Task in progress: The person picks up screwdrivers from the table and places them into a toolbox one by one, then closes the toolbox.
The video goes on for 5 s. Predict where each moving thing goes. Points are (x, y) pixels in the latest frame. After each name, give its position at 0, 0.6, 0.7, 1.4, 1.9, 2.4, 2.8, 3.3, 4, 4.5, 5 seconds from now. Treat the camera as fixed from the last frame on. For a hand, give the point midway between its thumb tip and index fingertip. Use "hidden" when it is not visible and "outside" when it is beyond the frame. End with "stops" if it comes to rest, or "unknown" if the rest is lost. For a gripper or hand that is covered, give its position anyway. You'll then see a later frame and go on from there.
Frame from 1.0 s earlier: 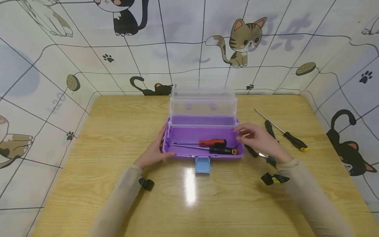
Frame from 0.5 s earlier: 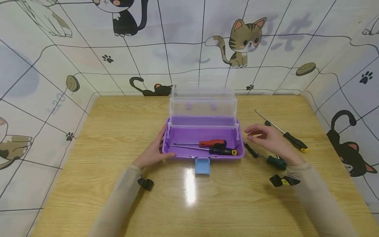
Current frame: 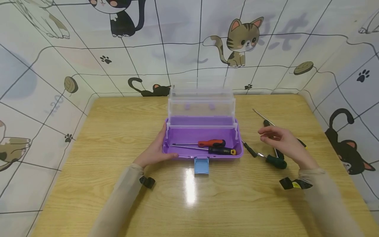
long flathead screwdriver with black and yellow handle: (276, 127) (276, 127) (276, 127) (276, 127) (276, 127) (281, 131) (281, 131) (281, 132) (286, 130) (288, 128) (283, 127)
right hand: (262, 136) (278, 135) (280, 135) (294, 134) (296, 133) (293, 136) (292, 138) (293, 137) (298, 136) (301, 135) (297, 132)

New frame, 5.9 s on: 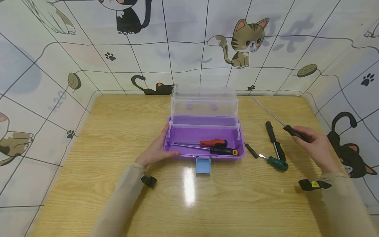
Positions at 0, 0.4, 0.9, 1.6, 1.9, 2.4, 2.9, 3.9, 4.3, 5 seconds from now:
long flathead screwdriver with black and yellow handle: (284, 126) (282, 124) (277, 125) (265, 124) (259, 124) (250, 120) (241, 119) (219, 119) (214, 117) (214, 115)
right hand: (295, 133) (293, 131) (289, 131) (278, 129) (272, 129) (262, 125) (253, 122) (231, 122) (227, 118) (226, 116)

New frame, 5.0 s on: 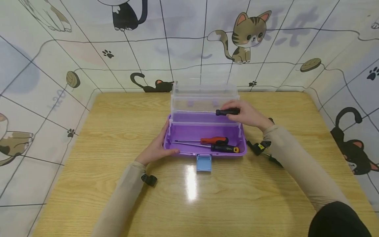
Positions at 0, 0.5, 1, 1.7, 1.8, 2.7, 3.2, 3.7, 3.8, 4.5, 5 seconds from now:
long flathead screwdriver with black and yellow handle: (214, 113) (211, 109) (210, 110) (210, 111) (210, 111) (210, 111) (211, 111) (213, 112) (215, 113) (222, 120) (222, 129)
right hand: (226, 114) (223, 113) (224, 112) (243, 112) (243, 112) (236, 114) (222, 114) (227, 114) (229, 113) (237, 117) (236, 127)

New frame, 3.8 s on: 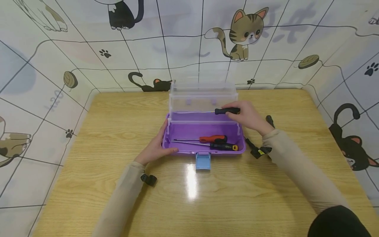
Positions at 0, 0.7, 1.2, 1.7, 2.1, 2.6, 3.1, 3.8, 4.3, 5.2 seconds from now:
long flathead screwdriver with black and yellow handle: (213, 111) (221, 118) (220, 128) (214, 137) (209, 143) stops
right hand: (227, 111) (235, 115) (234, 125) (228, 134) (222, 141) (223, 145) (233, 132) (259, 124) (274, 124) (284, 135)

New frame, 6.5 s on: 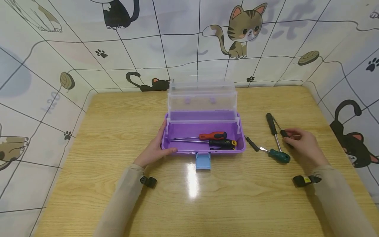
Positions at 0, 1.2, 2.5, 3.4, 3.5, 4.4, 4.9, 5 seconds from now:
small slim black screwdriver: (283, 132) (281, 127) (269, 122) (268, 118) (268, 117) (250, 113) (235, 112) (232, 111)
right hand: (287, 134) (290, 127) (277, 121) (277, 117) (278, 116) (258, 111) (243, 110) (240, 109)

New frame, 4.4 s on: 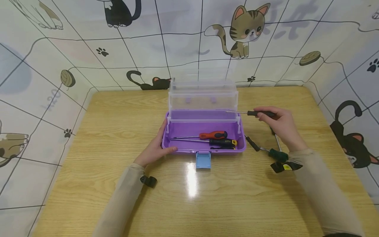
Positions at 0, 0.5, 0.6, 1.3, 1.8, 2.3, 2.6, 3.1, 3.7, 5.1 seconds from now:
small slim black screwdriver: (251, 113) (237, 112) (234, 111) (216, 115) (211, 118) stops
right hand: (259, 111) (244, 109) (241, 109) (221, 113) (217, 117) (218, 117) (224, 114) (234, 113) (244, 114) (252, 134)

